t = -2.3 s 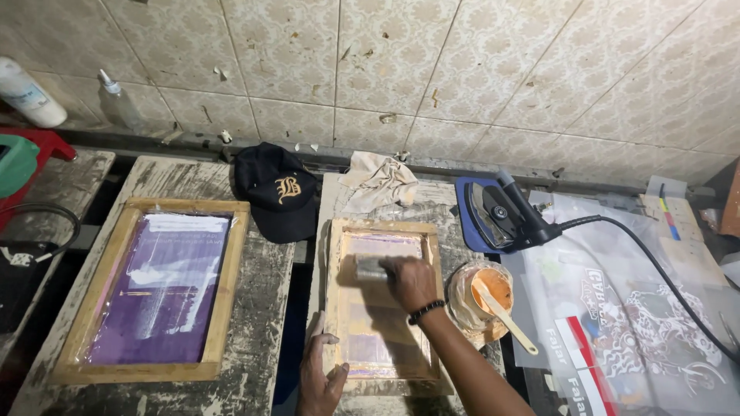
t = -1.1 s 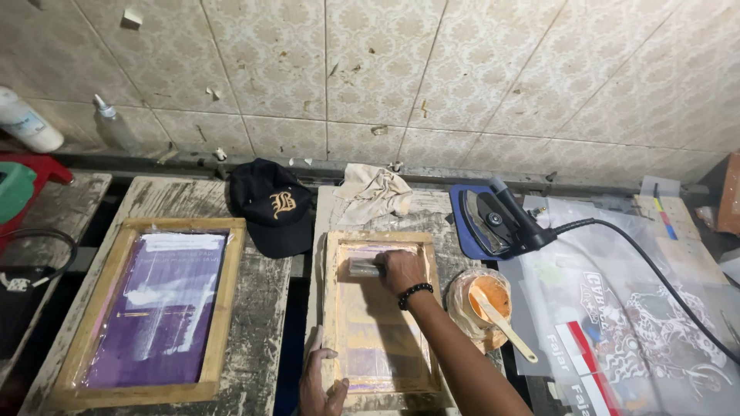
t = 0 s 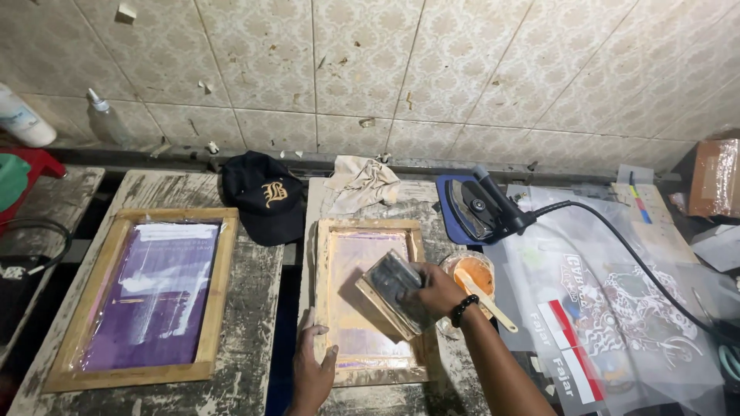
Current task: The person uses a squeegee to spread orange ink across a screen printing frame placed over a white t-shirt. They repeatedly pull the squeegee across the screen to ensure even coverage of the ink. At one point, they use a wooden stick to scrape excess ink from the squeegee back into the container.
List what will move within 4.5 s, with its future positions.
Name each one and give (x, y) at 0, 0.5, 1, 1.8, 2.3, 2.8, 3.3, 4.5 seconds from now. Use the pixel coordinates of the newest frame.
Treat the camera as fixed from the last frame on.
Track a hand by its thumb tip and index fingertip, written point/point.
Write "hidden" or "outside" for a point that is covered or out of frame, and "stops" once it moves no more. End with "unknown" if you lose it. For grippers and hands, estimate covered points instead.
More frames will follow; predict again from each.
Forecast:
squeegee: (394, 294) (425, 272) (437, 228) (398, 274) (367, 266) (370, 277) (369, 296) (369, 287)
wooden printing screen with orange ink: (371, 300) (378, 299) (387, 276) (375, 298) stops
left hand: (333, 349)/(329, 335) (326, 348)/(325, 344) (329, 304)/(330, 291) (326, 340)/(327, 353) (332, 345)/(334, 336) (337, 342)/(335, 335) (338, 345)/(335, 337) (340, 348)/(334, 337)
right hand: (409, 297)/(395, 275) (427, 274)/(425, 256) (430, 237)/(433, 213) (400, 273)/(401, 265) (379, 276)/(370, 265) (381, 277)/(369, 263) (385, 294)/(365, 285) (381, 283)/(370, 275)

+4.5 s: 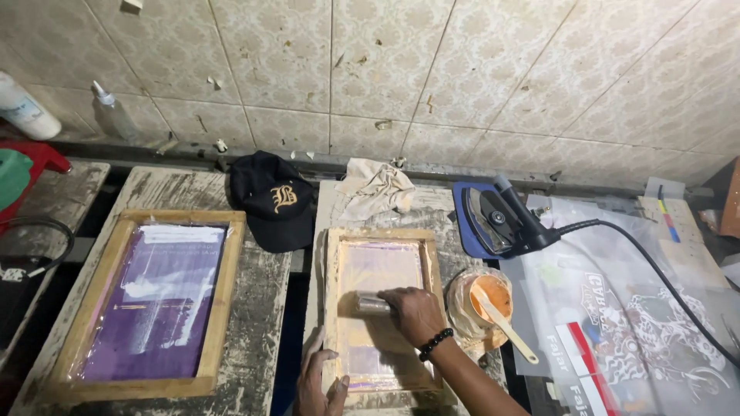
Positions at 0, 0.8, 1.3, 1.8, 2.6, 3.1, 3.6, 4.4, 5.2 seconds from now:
squeegee: (378, 305) (375, 310) (376, 315) (375, 300) (377, 264) (374, 310) (403, 304) (468, 281) (401, 315)
left hand: (345, 373)/(339, 359) (345, 375)/(340, 360) (343, 372)/(339, 359) (342, 371)/(340, 355) (343, 376)/(339, 358) (345, 374)/(340, 355) (339, 364)/(337, 347) (335, 346)/(336, 333) (336, 372)/(332, 373)
right hand: (391, 302)/(379, 293) (383, 307)/(374, 299) (378, 314)/(372, 304) (382, 297)/(375, 288) (392, 262)/(379, 256) (390, 306)/(375, 302) (413, 324)/(412, 315) (462, 292)/(466, 276) (415, 322)/(409, 316)

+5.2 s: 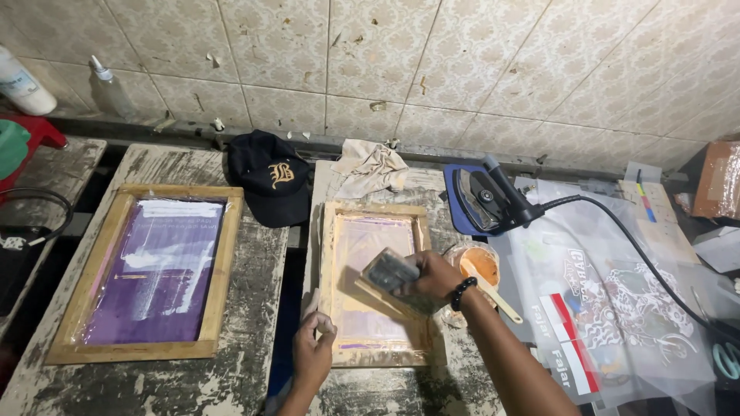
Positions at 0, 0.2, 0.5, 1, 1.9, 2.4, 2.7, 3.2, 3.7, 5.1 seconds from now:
squeegee: (393, 281) (376, 301) (371, 305) (368, 272) (381, 258) (371, 284) (365, 284) (373, 286) (371, 286) (364, 310)
wooden stick spatula: (494, 294) (494, 294) (494, 294) (494, 294) (494, 294) (494, 294) (483, 282) (491, 296) (450, 346) (449, 306)
left hand: (332, 336)/(328, 336) (326, 330)/(328, 335) (325, 331)/(330, 333) (325, 327)/(332, 333) (374, 285)/(367, 278) (343, 278)/(344, 273) (337, 267)/(327, 260) (349, 261)/(335, 260) (349, 259)/(335, 255) (343, 277)/(333, 269)
right hand: (407, 287)/(401, 282) (385, 313)/(377, 300) (379, 321)/(372, 304) (377, 280)/(374, 267) (383, 270)/(384, 248) (418, 295)/(434, 263) (494, 300)/(493, 292) (527, 317)/(513, 313) (487, 356)/(473, 347) (481, 319)/(470, 310)

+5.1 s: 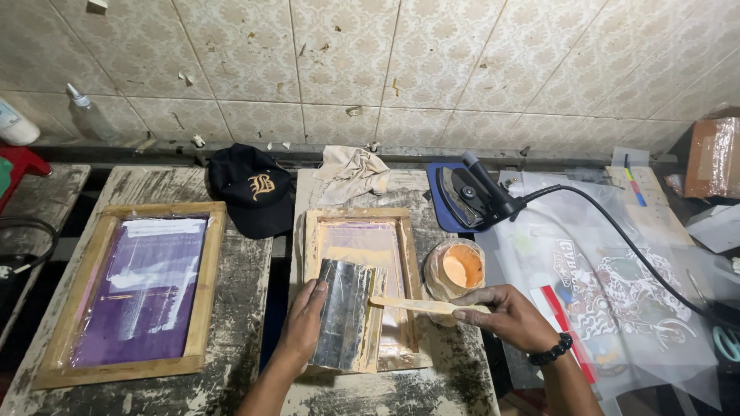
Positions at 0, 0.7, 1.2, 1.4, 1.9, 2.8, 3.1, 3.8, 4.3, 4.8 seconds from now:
squeegee: (346, 315) (341, 329) (334, 306) (338, 295) (337, 284) (329, 296) (319, 299) (323, 295) (331, 289) (330, 286)
wooden stick spatula: (428, 306) (423, 274) (425, 275) (439, 289) (435, 318) (414, 277) (371, 272) (388, 274) (419, 312) (412, 326)
left hand: (321, 284)/(315, 277) (314, 297)/(311, 291) (337, 316)/(326, 301) (335, 314)/(324, 298) (333, 327)/(324, 299) (325, 312)/(314, 307) (322, 330)/(300, 313) (321, 316)/(305, 307) (334, 314)/(314, 299) (331, 312)/(315, 298)
right hand: (460, 317)/(449, 309) (449, 288)/(441, 283) (443, 294)/(437, 286) (468, 307)/(461, 293) (466, 332)/(462, 318) (438, 302)/(431, 295) (384, 314)/(385, 297) (405, 290)/(403, 305) (466, 328)/(448, 322) (463, 334)/(445, 335)

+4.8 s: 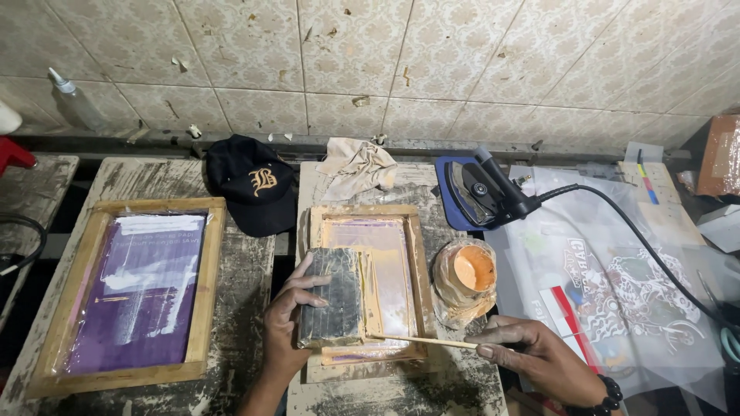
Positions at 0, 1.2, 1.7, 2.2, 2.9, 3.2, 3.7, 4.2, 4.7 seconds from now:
squeegee: (338, 297) (337, 322) (310, 312) (308, 314) (314, 310) (311, 314) (315, 315) (321, 318) (333, 322)
wooden stick spatula: (425, 341) (427, 278) (393, 270) (382, 273) (399, 269) (397, 271) (391, 270) (422, 302) (486, 307)
left hand: (339, 326)/(321, 310) (324, 362)/(313, 330) (291, 333)/(285, 326) (270, 342)/(259, 317) (292, 329)/(288, 321) (288, 337)/(271, 313) (272, 338)/(265, 317) (288, 351)/(269, 321) (314, 340)/(311, 326)
right hand: (480, 350)/(459, 350) (469, 295)/(456, 289) (416, 292)/(408, 294) (399, 288)/(392, 302) (416, 297)/(412, 299) (414, 283)/(410, 299) (401, 322)/(398, 298) (438, 341)/(431, 318) (512, 351)/(508, 329)

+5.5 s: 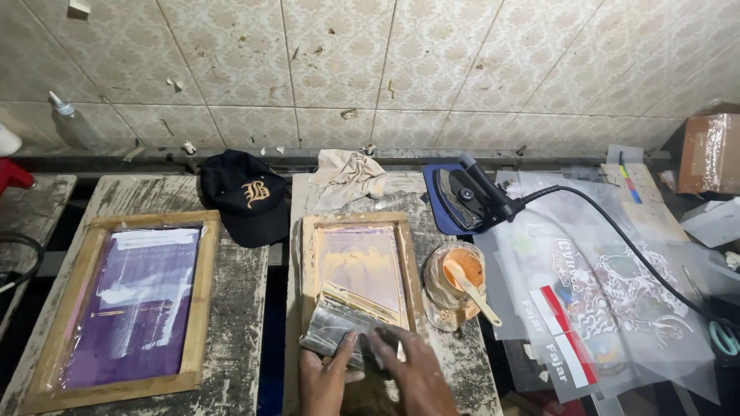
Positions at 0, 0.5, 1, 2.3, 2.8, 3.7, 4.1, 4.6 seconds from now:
squeegee: (350, 329) (357, 281) (356, 248) (354, 258) (358, 274) (357, 266) (357, 262) (360, 277)
left hand: (353, 333)/(340, 327) (367, 312)/(352, 301) (321, 340)/(301, 307) stops
right hand: (374, 400)/(366, 331) (378, 295)/(379, 290) (381, 247)/(366, 238) (369, 252)/(362, 254) (375, 290)/(365, 262) (372, 271)/(365, 257) (371, 256)/(365, 252) (372, 276)/(367, 265)

